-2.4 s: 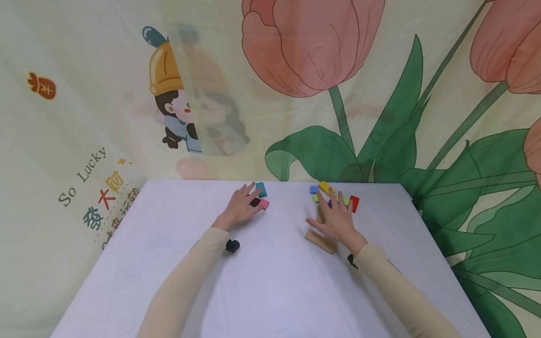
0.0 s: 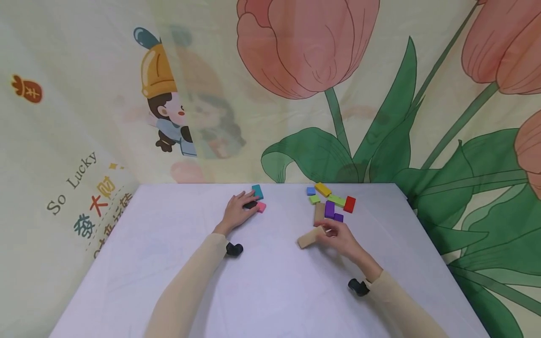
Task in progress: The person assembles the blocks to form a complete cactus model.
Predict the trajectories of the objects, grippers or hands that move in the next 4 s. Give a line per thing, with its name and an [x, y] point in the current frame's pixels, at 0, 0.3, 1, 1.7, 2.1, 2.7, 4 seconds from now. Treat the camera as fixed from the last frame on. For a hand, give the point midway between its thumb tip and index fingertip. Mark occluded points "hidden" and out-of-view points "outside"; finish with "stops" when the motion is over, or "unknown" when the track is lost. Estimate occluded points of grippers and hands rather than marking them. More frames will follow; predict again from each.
long wooden block: [311, 238] [308, 243] [286, 290] [288, 302] stops
long wooden block: [319, 213] [319, 213] [319, 213] [319, 213] [319, 213] [318, 215] [291, 254]
right hand: [314, 230] [311, 230] [283, 275] [285, 287] [297, 250] [320, 213] [290, 241]

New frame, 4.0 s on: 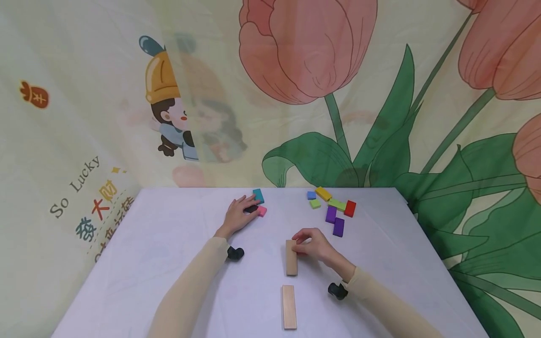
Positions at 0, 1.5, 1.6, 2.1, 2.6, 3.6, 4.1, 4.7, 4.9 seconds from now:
long wooden block: [292, 257] [288, 265] stops
right hand: [291, 244] [288, 254] [288, 254] [286, 257] [284, 282] stops

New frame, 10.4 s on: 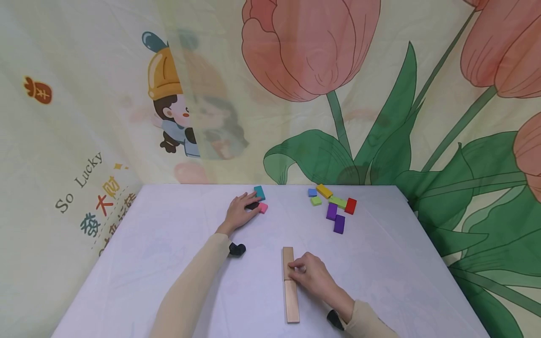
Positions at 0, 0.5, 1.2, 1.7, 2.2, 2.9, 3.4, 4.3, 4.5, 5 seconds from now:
small light green square block: [315, 201] [315, 201] [315, 201] [315, 200] [311, 202] [291, 236] [289, 240] stops
right hand: [287, 273] [287, 274] [309, 225] [317, 205] [312, 202] [292, 233] [290, 237] [293, 231] [315, 218] [339, 223]

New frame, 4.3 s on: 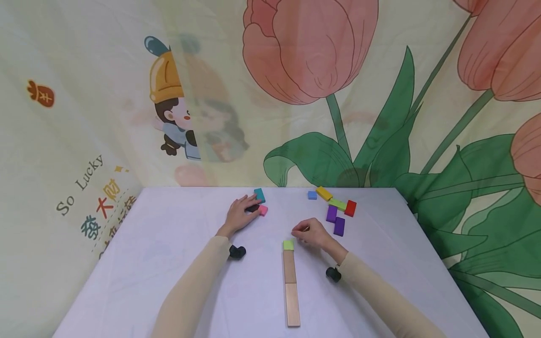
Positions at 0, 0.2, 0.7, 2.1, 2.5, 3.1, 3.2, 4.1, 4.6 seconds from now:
purple rectangular block: [339, 226] [339, 226] [339, 226] [289, 229] stops
right hand: [294, 233] [314, 220] [339, 225] [290, 222] [289, 223] [289, 225] [289, 225] [332, 211] [331, 213]

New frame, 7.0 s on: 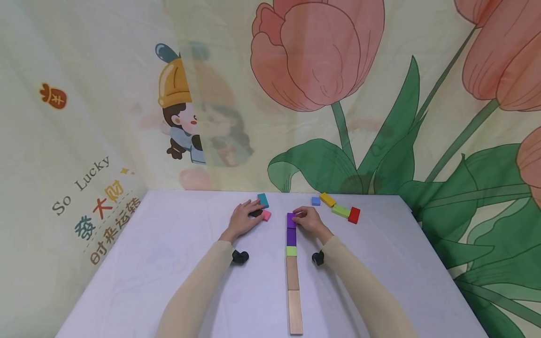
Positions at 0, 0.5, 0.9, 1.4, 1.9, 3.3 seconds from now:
small blue square block: [315, 201] [315, 201] [315, 201] [315, 201] [302, 202] [290, 210]
right hand: [292, 217] [292, 217] [305, 207] [318, 204] [305, 201] [292, 208]

